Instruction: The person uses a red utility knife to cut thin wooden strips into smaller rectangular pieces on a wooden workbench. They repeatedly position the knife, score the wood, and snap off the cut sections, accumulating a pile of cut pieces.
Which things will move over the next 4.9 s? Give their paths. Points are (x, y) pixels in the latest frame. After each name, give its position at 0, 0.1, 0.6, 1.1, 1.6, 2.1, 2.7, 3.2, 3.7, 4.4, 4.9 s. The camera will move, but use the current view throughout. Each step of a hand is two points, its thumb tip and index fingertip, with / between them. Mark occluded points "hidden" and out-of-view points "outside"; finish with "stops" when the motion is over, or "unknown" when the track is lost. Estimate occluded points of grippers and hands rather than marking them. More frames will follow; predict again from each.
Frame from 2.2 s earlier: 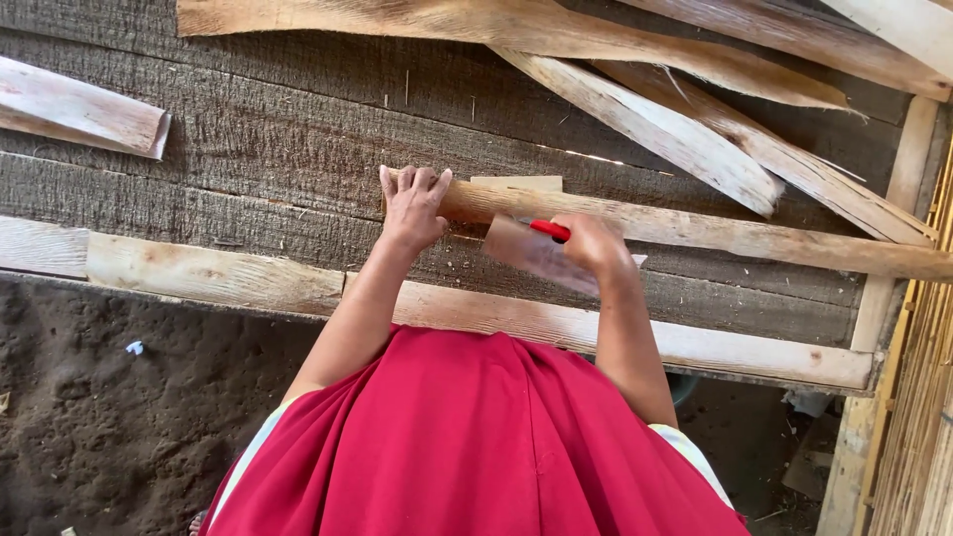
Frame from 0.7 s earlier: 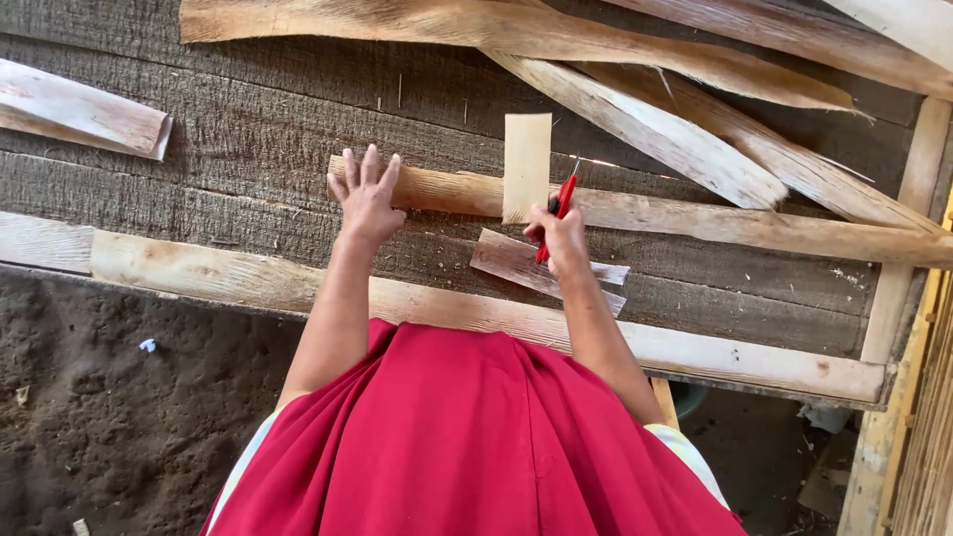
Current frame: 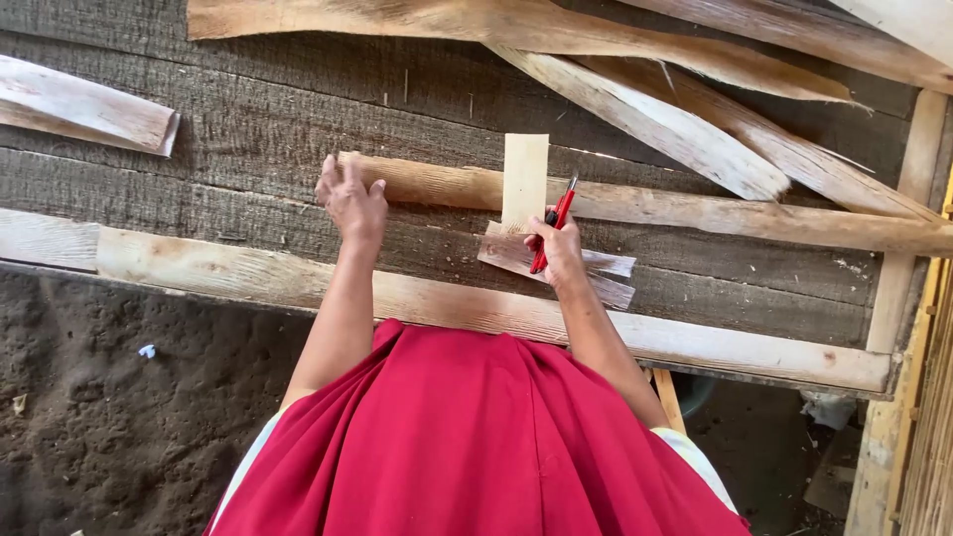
red utility knife: (557, 223) (550, 218) (463, 217) (424, 207) (439, 214) (441, 207) (423, 182) (409, 194) (409, 228) (415, 184) (410, 227)
rectangular beige template: (524, 180) (517, 175) (419, 173) (381, 170) stops
long tan wooden strip: (648, 207) (643, 205) (611, 199) stops
left hand: (381, 185)/(356, 155) (374, 184)/(331, 158) (373, 187)/(340, 170) (391, 208)/(396, 173) (393, 208)/(400, 174) (390, 207)/(397, 172) (394, 220)/(408, 178) stops
right hand: (532, 219)/(543, 210) (525, 213)/(537, 206) (438, 212)/(452, 205) (399, 218)/(416, 203) (421, 215)/(431, 212) (427, 194)/(434, 208) (401, 192)/(426, 189) (391, 205)/(423, 192) (394, 242)/(417, 240) (395, 193)/(428, 180) (396, 240)/(417, 239)

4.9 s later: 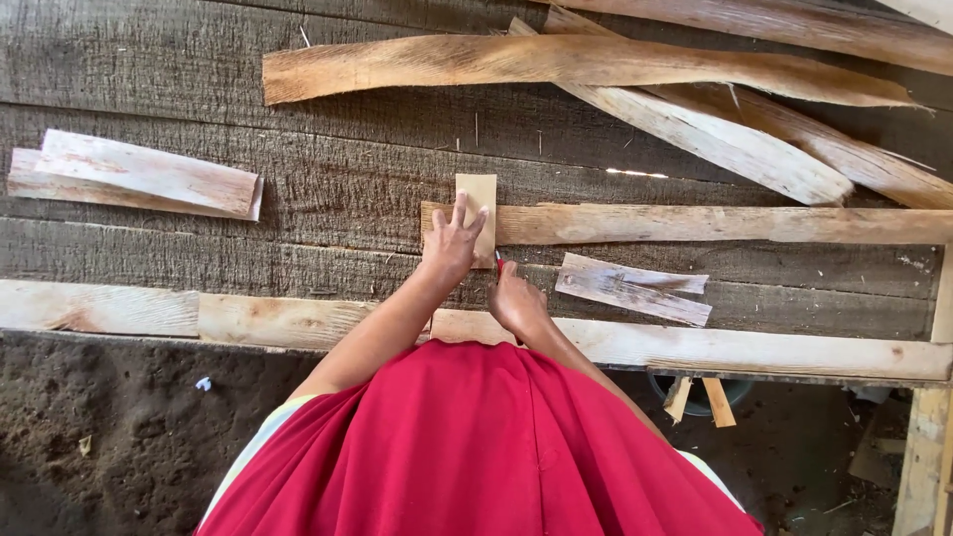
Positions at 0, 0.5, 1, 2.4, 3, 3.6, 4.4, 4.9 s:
red utility knife: (500, 270) (514, 254) (501, 227) (501, 228) (503, 277) (499, 228) (497, 240) (550, 233)
rectangular beige template: (476, 217) (477, 219) (477, 218) (475, 217) (477, 220) (475, 216) (476, 218) (533, 188)
long tan wooden strip: (695, 223) (695, 223) (695, 223) (695, 223) (695, 223) (695, 223) (698, 232) (719, 230)
short tan wood piece: hidden hidden hidden hidden hidden hidden (439, 223) (482, 218)
left hand: (475, 259)/(482, 217) (475, 259)/(482, 216) (472, 259)/(481, 215) (474, 258)/(481, 216) (475, 259)/(481, 216) (474, 259)/(481, 216) (447, 223)/(421, 194) (457, 202)/(463, 189)
right hand: (490, 284)/(506, 279) (501, 255)/(517, 255) (486, 237)/(505, 230) (482, 242)/(507, 225) (490, 288)/(509, 283) (489, 240)/(510, 225) (472, 256)/(493, 241) (524, 234)/(541, 228)

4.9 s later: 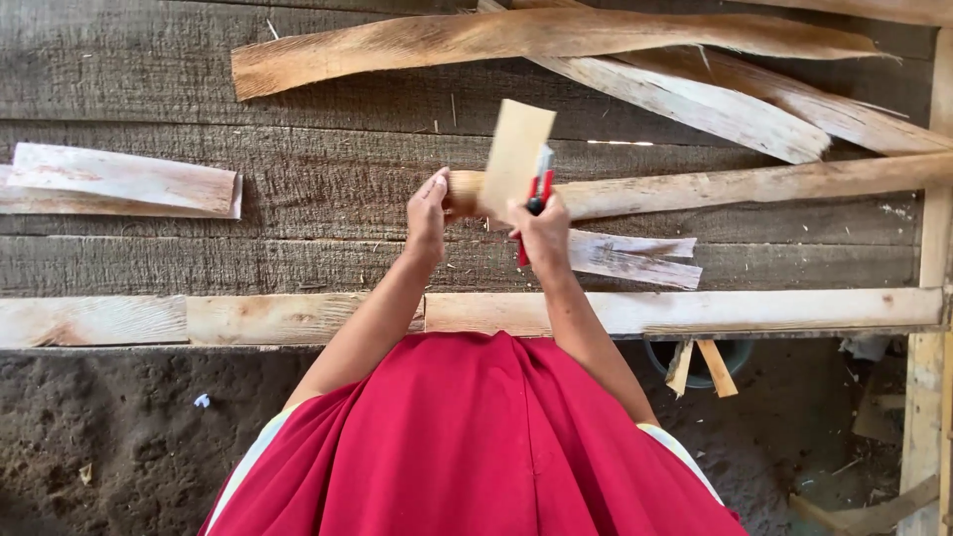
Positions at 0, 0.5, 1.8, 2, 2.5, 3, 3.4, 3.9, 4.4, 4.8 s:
red utility knife: (536, 205) (591, 219) (529, 213) (508, 211) (518, 217) (524, 220) (510, 208) (502, 205) (506, 248) (502, 203)
rectangular beige template: (515, 161) (573, 193) (506, 192) (482, 194) (478, 199) stops
long tan wooden strip: (703, 189) (714, 187) (638, 190) stops
short tan wood piece: (466, 192) hidden (583, 232) stops
left hand: (441, 181)/(447, 170) (482, 208)/(476, 203) (462, 219)/(469, 170) (478, 224)/(481, 183) (481, 226)/(480, 188) (480, 224)/(484, 189) (478, 229)/(484, 190) stops
right hand: (510, 208)/(526, 202) (569, 239)/(580, 237) (514, 228)/(535, 198) (499, 231)/(508, 196) (497, 233)/(516, 210) (505, 224)/(525, 216) (492, 217)/(510, 217) (489, 216)/(506, 207) (491, 258)/(510, 254) (491, 213)/(506, 209)

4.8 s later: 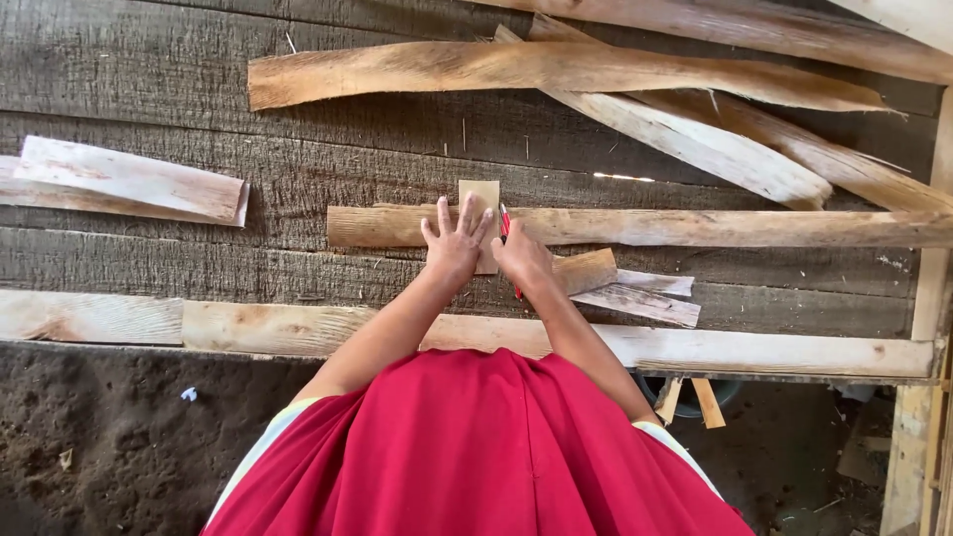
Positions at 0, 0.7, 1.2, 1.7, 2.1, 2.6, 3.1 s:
red utility knife: (506, 231) (507, 268) (510, 231) (507, 247) (513, 278) (554, 246) (585, 257)
right hand: (495, 241)/(510, 237) (497, 277)/(510, 273) (493, 243)/(510, 236) (495, 259)/(510, 253) (505, 288)/(516, 282) (533, 237)/(545, 244) (583, 232)/(596, 246)

